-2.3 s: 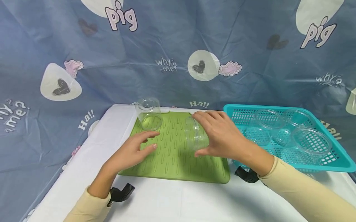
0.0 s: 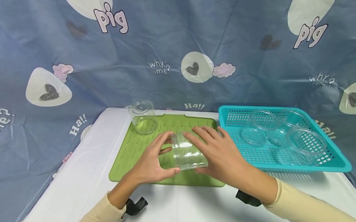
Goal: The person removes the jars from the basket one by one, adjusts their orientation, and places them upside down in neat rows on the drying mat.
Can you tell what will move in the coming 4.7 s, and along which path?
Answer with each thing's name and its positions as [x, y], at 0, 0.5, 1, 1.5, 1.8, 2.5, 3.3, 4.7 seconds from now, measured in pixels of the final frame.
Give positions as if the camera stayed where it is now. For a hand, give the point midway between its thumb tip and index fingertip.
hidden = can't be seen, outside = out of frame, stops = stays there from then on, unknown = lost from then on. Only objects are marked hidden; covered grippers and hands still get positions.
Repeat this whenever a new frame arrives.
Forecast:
clear plastic jar: [193, 150] [193, 155] [192, 156] [189, 157] [186, 159] [188, 155] [191, 132] [172, 125]
left hand: [174, 151] [172, 155] [169, 155] [166, 154] [164, 155] [132, 163] [123, 170] [125, 170]
right hand: [186, 154] [192, 158] [197, 158] [200, 156] [196, 159] [190, 159] [186, 130] [167, 117]

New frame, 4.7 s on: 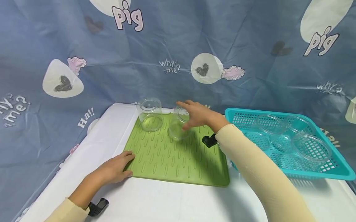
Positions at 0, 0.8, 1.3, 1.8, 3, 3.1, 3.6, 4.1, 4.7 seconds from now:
right hand: [175, 116] [171, 114] [170, 112] [168, 109] [168, 109] [168, 109] [172, 101] [196, 113] [236, 126]

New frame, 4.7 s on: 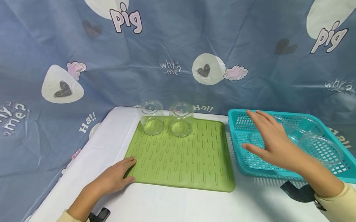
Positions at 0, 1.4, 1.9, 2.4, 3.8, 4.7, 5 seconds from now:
clear plastic jar: [268, 133] [268, 133] [268, 133] [268, 133] [261, 130] [253, 128] [247, 126]
right hand: [240, 129] [292, 135] [284, 127] [272, 125] [259, 120] [248, 122] [243, 124]

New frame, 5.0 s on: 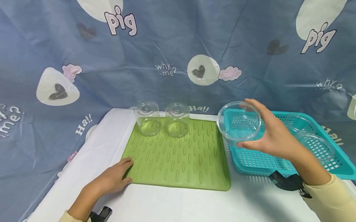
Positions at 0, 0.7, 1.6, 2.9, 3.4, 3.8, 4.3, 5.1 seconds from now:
clear plastic jar: [240, 125] [228, 128] [207, 135] [199, 153] [192, 168] [188, 172] [181, 171] [173, 165]
right hand: [236, 123] [225, 127] [204, 134] [191, 155] [177, 173] [173, 175] [177, 173] [183, 166]

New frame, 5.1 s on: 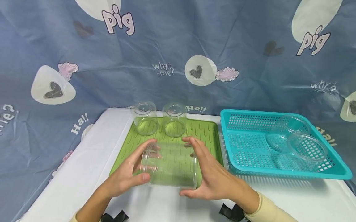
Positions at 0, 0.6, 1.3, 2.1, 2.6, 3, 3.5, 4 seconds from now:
clear plastic jar: [170, 165] [176, 161] [215, 130] [218, 132] [213, 135] [206, 135] [204, 134] [204, 130]
left hand: [151, 154] [140, 162] [126, 166] [128, 170] stops
right hand: [179, 166] [183, 163] [214, 132] [216, 133] [212, 134] [205, 134] [200, 131] [200, 125]

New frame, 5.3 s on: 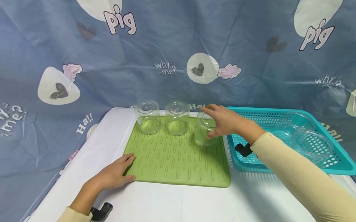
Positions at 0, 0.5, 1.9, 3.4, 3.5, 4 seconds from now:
clear plastic jar: [206, 128] [204, 127] [206, 122] [205, 121] stops
right hand: [199, 123] [200, 119] [200, 116] [198, 114] stops

